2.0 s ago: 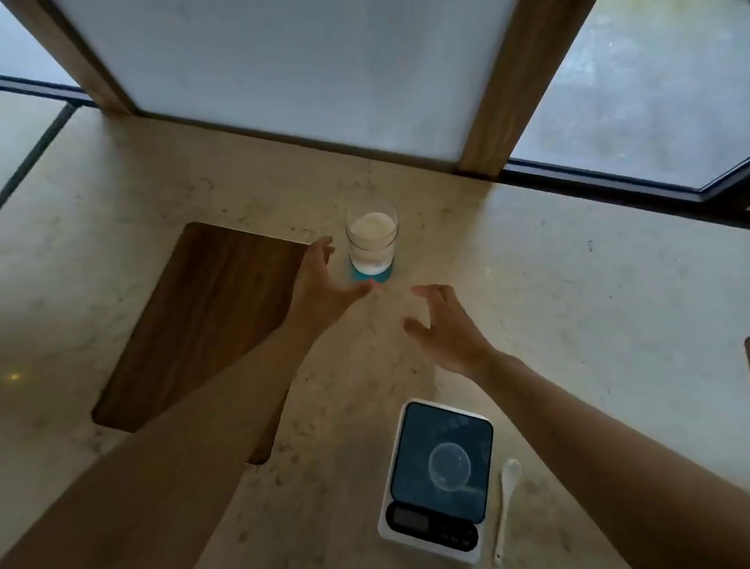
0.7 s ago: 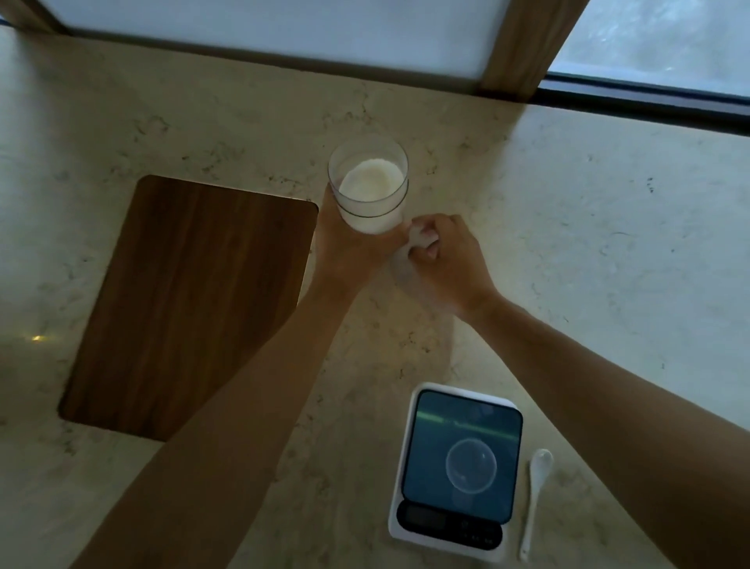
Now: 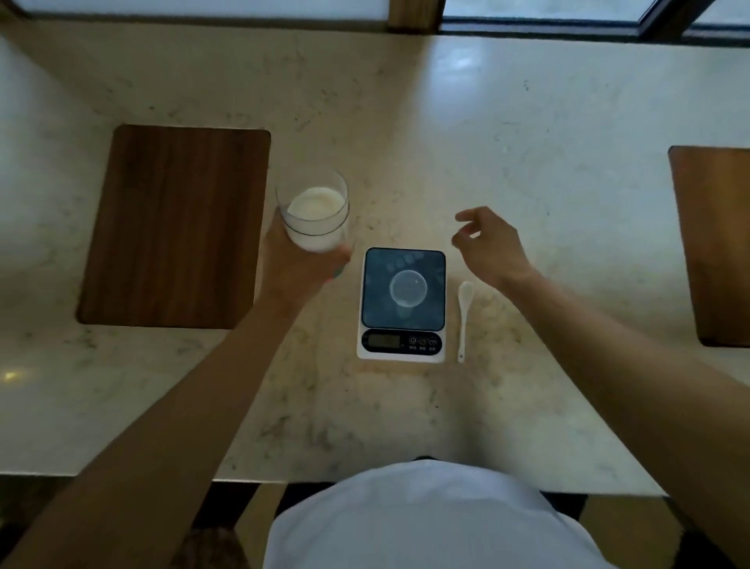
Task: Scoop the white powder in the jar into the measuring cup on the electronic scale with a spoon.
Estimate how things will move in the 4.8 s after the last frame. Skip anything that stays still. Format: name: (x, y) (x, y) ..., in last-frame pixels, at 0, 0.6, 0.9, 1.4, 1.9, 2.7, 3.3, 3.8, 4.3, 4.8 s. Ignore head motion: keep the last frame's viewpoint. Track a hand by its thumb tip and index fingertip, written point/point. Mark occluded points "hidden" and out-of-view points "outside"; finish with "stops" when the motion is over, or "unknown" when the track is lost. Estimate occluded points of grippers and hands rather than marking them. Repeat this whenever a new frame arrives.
clear jar of white powder with teal base: (315, 218) (341, 301) (345, 317) (352, 346) (350, 321) (367, 318) (372, 325) (372, 321) (371, 319) (367, 318)
small white spoon: (464, 316) (464, 316) (462, 320) (475, 314) (441, 281) (403, 307) (407, 319) (405, 319) (409, 316) (407, 307)
left hand: (348, 255)/(328, 233) (374, 336)/(338, 289) (375, 351)/(337, 299) (383, 381)/(345, 333) (372, 360)/(343, 302) (379, 352)/(353, 299) (382, 358)/(363, 302) (383, 357)/(361, 298) (384, 355)/(358, 295) (383, 352)/(355, 298)
right hand: (459, 233)/(457, 217) (458, 331)/(462, 354) (453, 344)/(462, 364) (470, 342)/(470, 359) (465, 318)/(459, 327) (431, 317)/(440, 323) (432, 311)/(434, 332) (429, 311)/(427, 335) (438, 307)/(438, 333) (450, 300)/(446, 323)

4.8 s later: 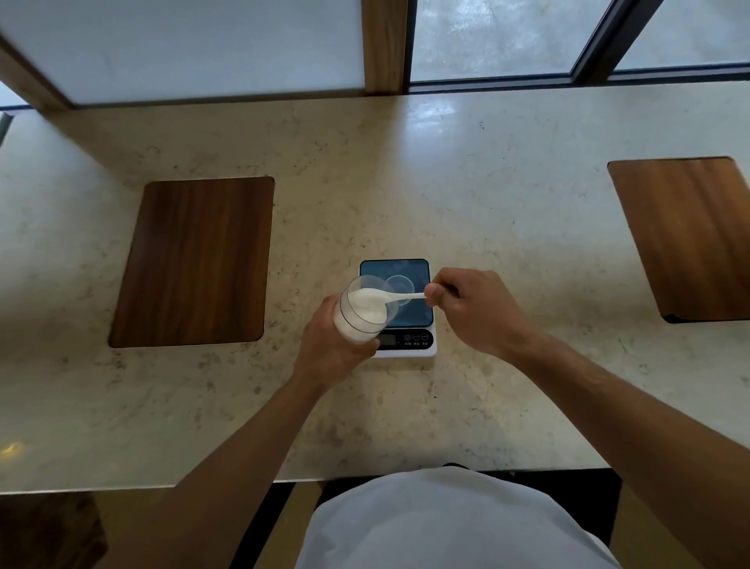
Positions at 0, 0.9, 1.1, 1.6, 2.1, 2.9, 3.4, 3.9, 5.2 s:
clear jar of white powder with teal base: (363, 312) (348, 316) (346, 316) (345, 318) (344, 320) (344, 320) (346, 319) (352, 321) (357, 319)
small white spoon: (396, 297) (420, 283) (420, 293) (420, 293) (415, 290) (415, 287) (415, 284) (423, 277) (384, 305)
left hand: (380, 343)/(352, 297) (366, 345)/(337, 306) (365, 345)/(334, 306) (364, 348)/(333, 306) (363, 347)/(332, 307) (364, 350)/(334, 310) (365, 350)/(334, 309) (369, 353)/(339, 313) (378, 353)/(345, 309)
right hand: (428, 281)/(427, 301) (454, 273)/(449, 293) (452, 284)/(446, 302) (447, 286)/(442, 302) (439, 277)/(438, 293) (434, 276)/(436, 287) (430, 279)/(437, 287) (441, 276)/(448, 285) (399, 298)/(408, 303)

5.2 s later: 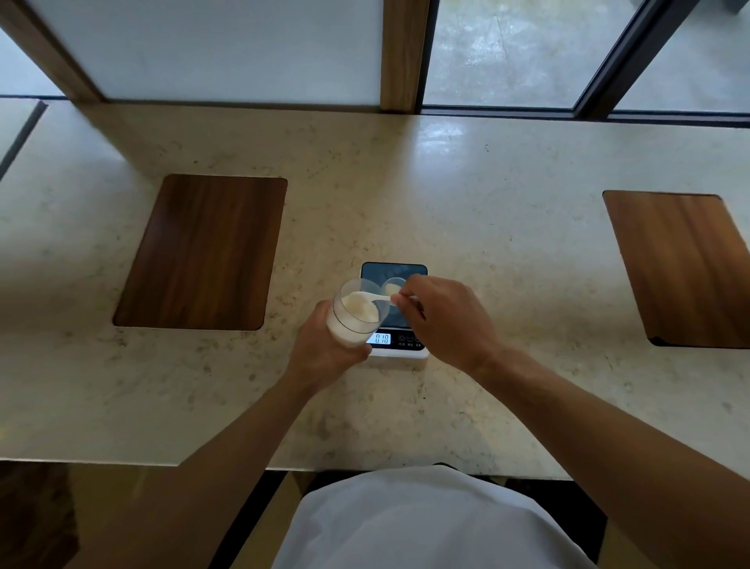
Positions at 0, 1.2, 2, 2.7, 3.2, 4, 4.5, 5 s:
small white spoon: (382, 298) (386, 311) (391, 299) (410, 286) (416, 291) (413, 288) (418, 284) (419, 282)
left hand: (372, 348)/(345, 304) (371, 354)/(351, 306) (369, 346)/(350, 302) (357, 349)/(333, 307) (355, 351)/(331, 307) (357, 350)/(334, 304) stops
right hand: (397, 292)/(405, 298) (399, 295)/(399, 312) (419, 283)/(415, 305) (440, 274)/(435, 293) (444, 281)/(440, 299) (431, 276)/(433, 290) (437, 273)/(442, 287) (430, 282)/(440, 291)

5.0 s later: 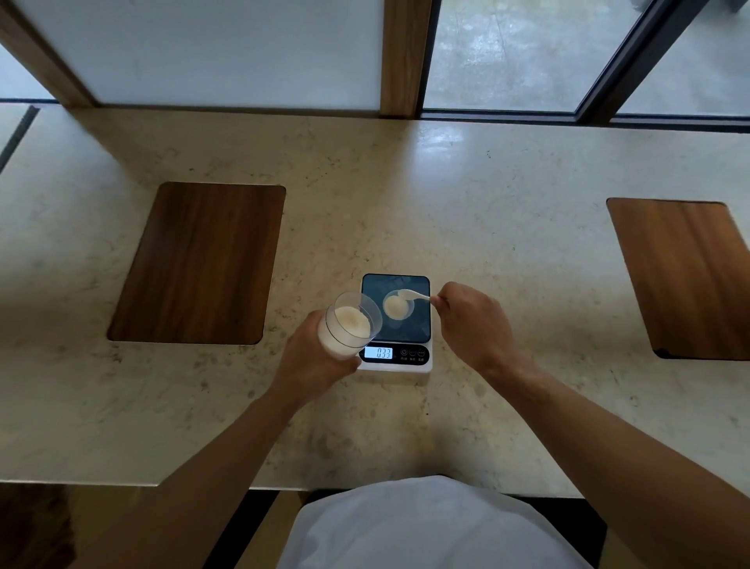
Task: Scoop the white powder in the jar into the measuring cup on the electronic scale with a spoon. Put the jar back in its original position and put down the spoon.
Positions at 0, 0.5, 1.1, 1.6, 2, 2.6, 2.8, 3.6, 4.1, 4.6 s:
clear jar of white powder with teal base: (348, 327) (347, 322) (339, 263) (325, 183) (332, 157) (324, 147) (323, 152) stops
small white spoon: (422, 297) (424, 288) (398, 250) (382, 204) (369, 171) (379, 171) (379, 169) (382, 170) (414, 207) (447, 284)
left hand: (362, 363)/(337, 314) (364, 355)/(337, 311) (363, 293)/(331, 255) (350, 206)/(319, 197) (353, 173)/(325, 156) (345, 163)/(322, 158) (343, 168)/(321, 165) (341, 178)/(300, 156) (327, 206)/(309, 201) (362, 283)/(347, 266)
right hand: (433, 297)/(444, 307) (453, 296)/(440, 308) (400, 270)/(392, 275) (383, 220)/(380, 227) (365, 188)/(366, 196) (378, 187)/(377, 195) (377, 185)/(376, 194) (381, 186)/(380, 195) (410, 219)/(407, 230) (445, 307)/(443, 311)

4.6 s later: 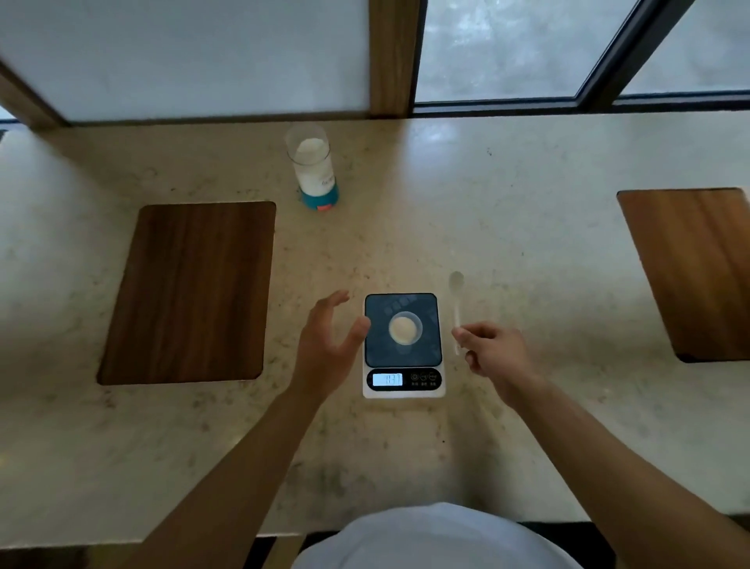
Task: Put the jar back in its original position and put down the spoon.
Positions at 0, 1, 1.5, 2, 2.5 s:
small white spoon: (457, 305) (452, 354) stops
left hand: (366, 315)/(348, 292) (378, 372)/(351, 335) (376, 369)/(352, 336) (376, 369)/(353, 334) (378, 362)/(354, 326)
right hand: (456, 330)/(455, 334) (457, 378)/(452, 385) (453, 377)/(453, 386) (453, 382)/(454, 391) (455, 368)/(454, 374)

